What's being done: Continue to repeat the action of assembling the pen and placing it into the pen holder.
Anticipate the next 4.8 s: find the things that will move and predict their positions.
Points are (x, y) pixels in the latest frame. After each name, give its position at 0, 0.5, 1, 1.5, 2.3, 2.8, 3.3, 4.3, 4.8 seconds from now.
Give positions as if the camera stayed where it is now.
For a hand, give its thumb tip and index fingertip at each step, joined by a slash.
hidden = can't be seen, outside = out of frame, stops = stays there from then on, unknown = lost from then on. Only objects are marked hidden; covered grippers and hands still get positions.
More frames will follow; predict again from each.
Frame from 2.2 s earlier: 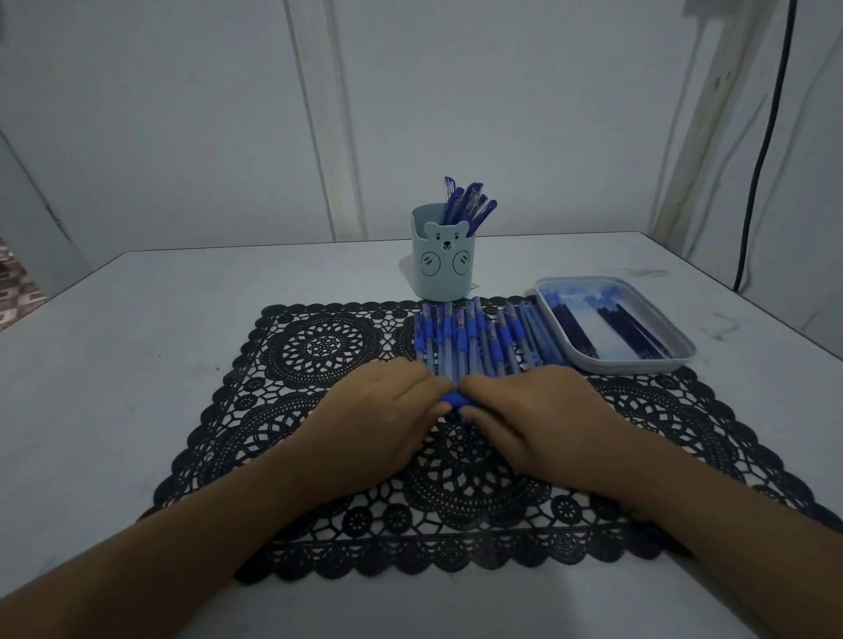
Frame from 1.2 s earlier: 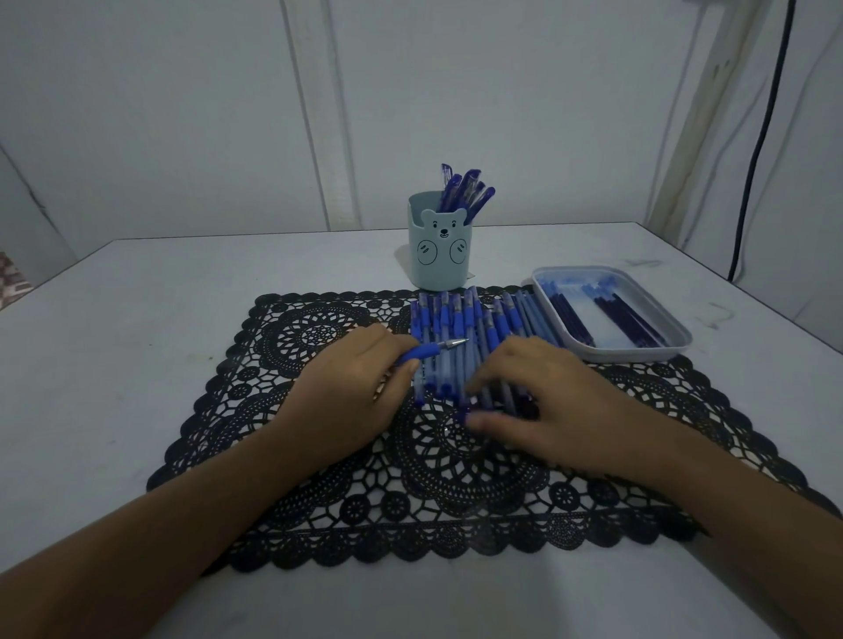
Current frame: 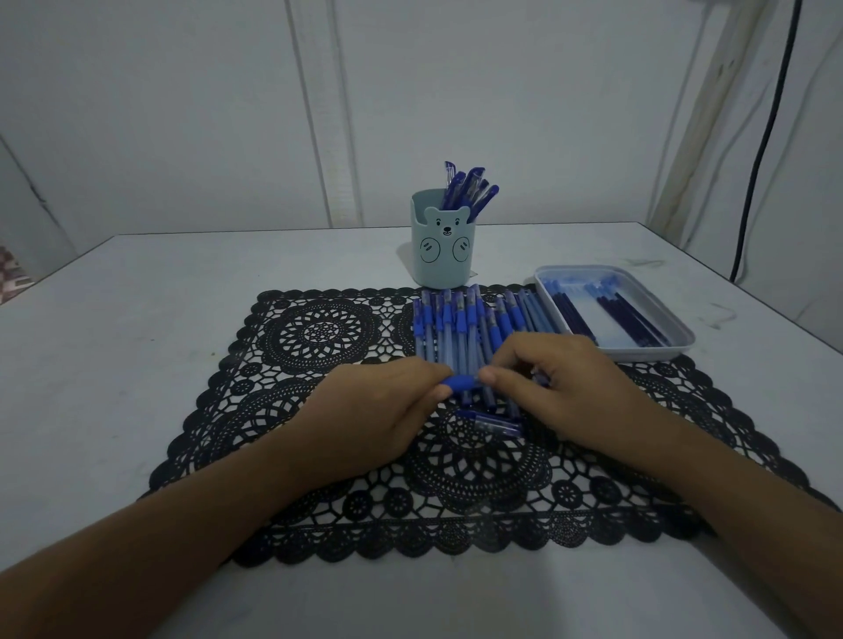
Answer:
blue gel pen: (454, 383) (451, 377) (445, 369) (435, 353) (446, 367) (422, 348) stops
silver pen tip cone: hidden hidden (497, 357) (492, 383) hidden hidden hidden hidden hidden
empty pale pen refill: hidden hidden hidden (468, 341) (484, 359) (578, 267) hidden hidden hidden
left hand: (449, 375)/(455, 378) (445, 377)/(455, 372) (441, 371)/(449, 361) (430, 356)/(438, 345) (443, 372)/(447, 363) (423, 352)/(432, 346) stops
right hand: (470, 370)/(489, 383) (477, 378)/(482, 385) (484, 368)/(481, 357) (485, 395)/(465, 375) (470, 367)/(462, 351) (652, 259)/(646, 260) (554, 324)/(558, 324) (597, 326)/(609, 330) (600, 282)/(601, 283)

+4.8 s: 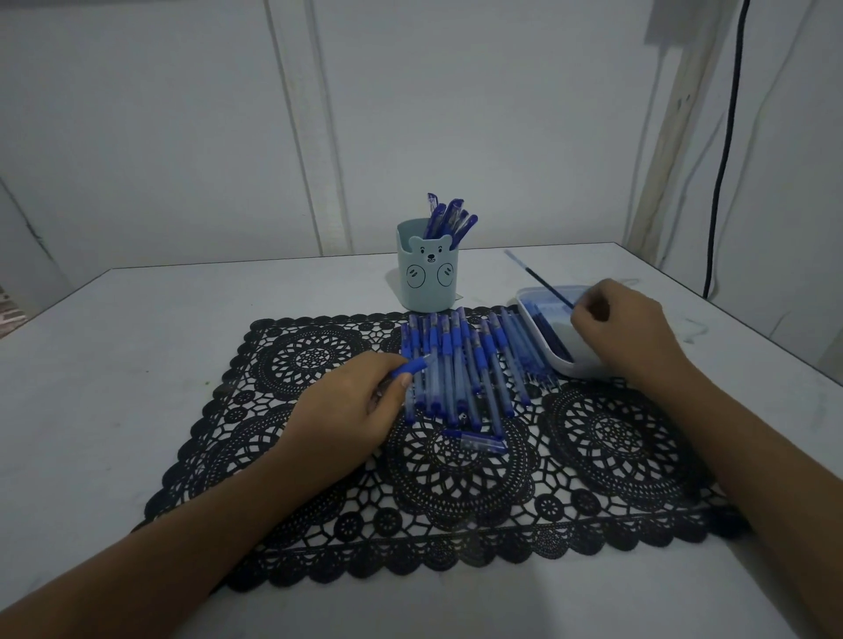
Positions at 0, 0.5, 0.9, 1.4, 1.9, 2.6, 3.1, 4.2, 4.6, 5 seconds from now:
blue gel pen: (410, 366) (408, 365) (408, 365) (424, 379) (419, 374) (420, 375) (427, 384) (438, 398) (439, 399) (421, 378)
silver pen tip cone: hidden hidden hidden hidden hidden (476, 353) (468, 368) (466, 392) (460, 378) (456, 365)
dark blue ink refill: (547, 285) (503, 327) (500, 325) (455, 367) (453, 360) (454, 361) hidden hidden hidden hidden
left hand: (411, 376)/(415, 368) (407, 374)/(413, 369) (408, 373)/(416, 367) (423, 388)/(430, 373) (419, 383)/(427, 370) (418, 385)/(429, 369) (426, 392)/(435, 375) (436, 402)/(444, 382) (437, 403)/(441, 389) (420, 388)/(429, 369)
right hand: (575, 303)/(576, 304) (552, 292)/(537, 304) (550, 287)/(535, 299) (464, 366)/(443, 348) (474, 407)/(457, 393) (475, 351)/(471, 349) (469, 372)/(456, 364) (459, 378)/(468, 398) (453, 393)/(467, 410) (449, 457)/(461, 432)

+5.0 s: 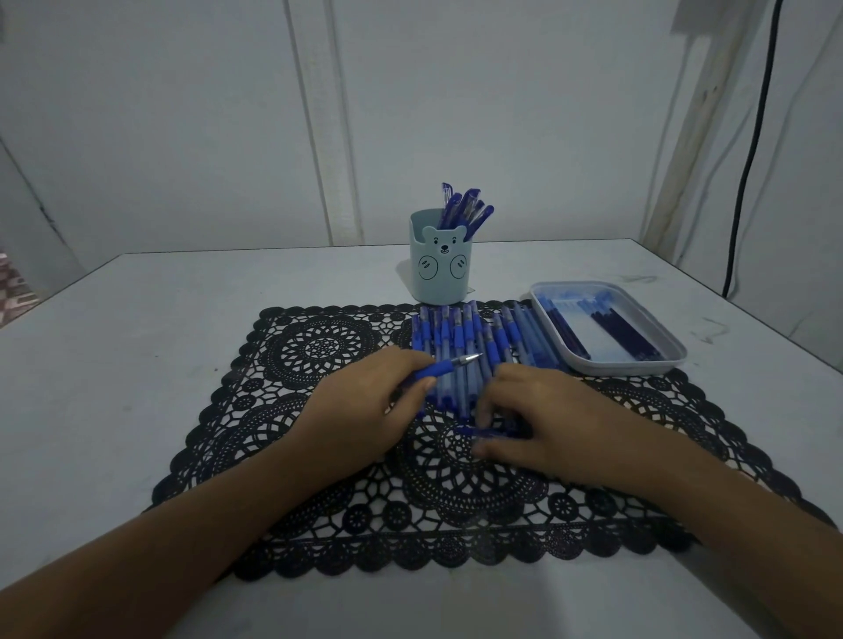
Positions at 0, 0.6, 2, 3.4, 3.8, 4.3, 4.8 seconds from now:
blue gel pen: (433, 370) (440, 377) (379, 242) hidden hidden hidden hidden
blue gel pen: (416, 340) (416, 340) (416, 340) (416, 340) (409, 331) (419, 374) (441, 396)
clear blue pen cap: (487, 432) (512, 357) (395, 211) hidden hidden hidden hidden
clear blue pen cap: hidden hidden (415, 326) (415, 326) (423, 317) (451, 369) (458, 390)
left hand: (432, 380)/(441, 362) (440, 385)/(447, 369) (383, 244)/(382, 238) (423, 335)/(400, 350) (420, 331)/(398, 342) (420, 381)/(423, 372) (444, 399)/(445, 389)
right hand: (461, 452)/(473, 427) (491, 353)/(486, 361) (472, 366)/(461, 329) (474, 365)/(459, 328) (475, 366)/(460, 328) (456, 382)/(454, 332) (457, 408)/(463, 414)

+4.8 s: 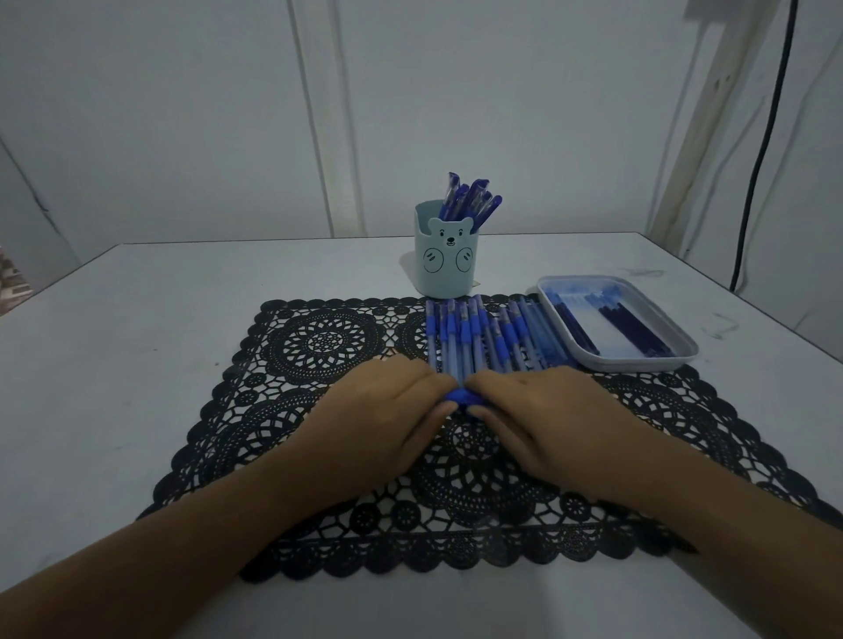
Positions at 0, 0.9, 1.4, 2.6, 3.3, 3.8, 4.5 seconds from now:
blue gel pen: (454, 395) (419, 360) (452, 390) (451, 390) (436, 368) (442, 376) (422, 361)
clear blue pen cap: (468, 388) (484, 434) (497, 447) stops
silver pen tip cone: hidden (460, 350) (485, 389) (483, 387) hidden hidden hidden
empty pale pen refill: hidden hidden hidden hidden (472, 354) (478, 364) (593, 284)
left hand: (453, 396)/(453, 385) (413, 369)/(416, 352) (444, 396)/(450, 384) (444, 395)/(448, 387) (429, 373)/(439, 374) (436, 380)/(443, 376) (420, 364)/(428, 367)
right hand: (466, 406)/(472, 411) (468, 434)/(474, 416) (487, 384)/(495, 408) (476, 388)/(473, 379) (489, 419)/(480, 413) (500, 350)/(487, 334) (631, 278)/(628, 278)

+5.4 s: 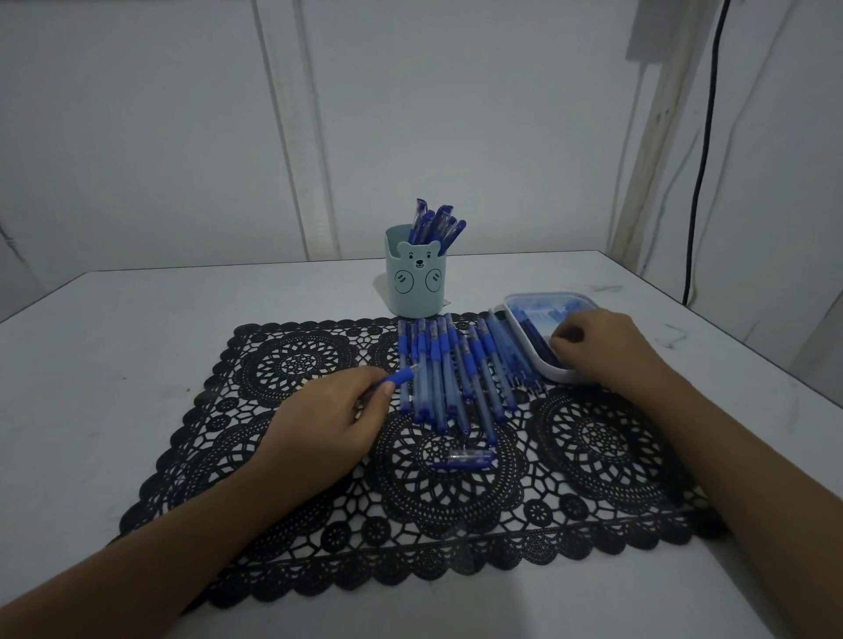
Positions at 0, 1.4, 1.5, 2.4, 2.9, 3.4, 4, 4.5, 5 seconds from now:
dark blue ink refill: hidden (493, 332) (493, 331) (491, 332) (494, 324) (489, 330) (444, 362) (436, 357) (438, 365)
right hand: (556, 334)/(551, 341) (526, 299)/(509, 306) (528, 297)/(514, 307) (525, 301)/(517, 314) (534, 292)/(525, 306) (529, 298)/(518, 313) (463, 347)/(429, 340) (461, 422)/(440, 422) (468, 368)/(462, 368)

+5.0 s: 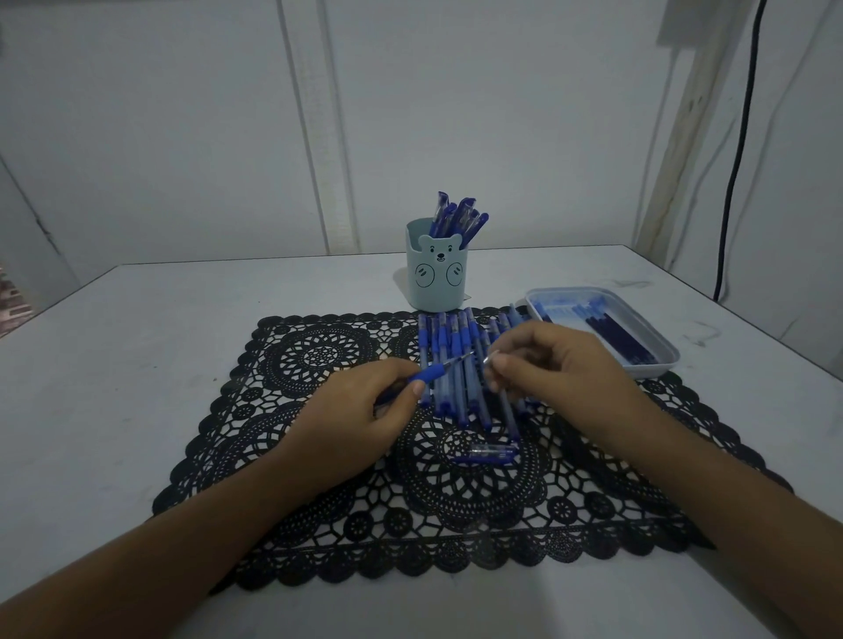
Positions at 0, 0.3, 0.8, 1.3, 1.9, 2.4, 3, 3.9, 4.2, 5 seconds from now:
blue gel pen: (425, 375) (432, 378) (441, 392) (442, 395) (442, 393) (445, 397) (431, 378) (440, 394) (432, 381) (418, 169)
clear blue pen cap: (486, 455) (486, 455) (486, 455) (486, 455) (486, 455) (486, 455) (506, 408) (483, 385) (472, 367) (414, 129)
silver pen tip cone: (487, 360) (483, 353) (474, 385) (481, 388) (481, 383) (472, 395) (467, 367) hidden hidden hidden
left hand: (423, 383)/(434, 381) (428, 386)/(439, 380) (435, 399)/(442, 390) (438, 401)/(446, 391) (437, 398)/(446, 388) (437, 403)/(442, 389) (431, 388)/(436, 376) (430, 395)/(437, 392) (436, 389)/(447, 365) (419, 157)/(418, 161)
right hand: (491, 362)/(486, 361) (487, 356)/(478, 351) (469, 374)/(478, 392) (469, 390)/(480, 406) (463, 394)/(464, 399) (467, 393)/(474, 407) (485, 422)/(492, 405) (470, 397)/(449, 373) (486, 347)/(462, 306) (472, 371)/(457, 329)

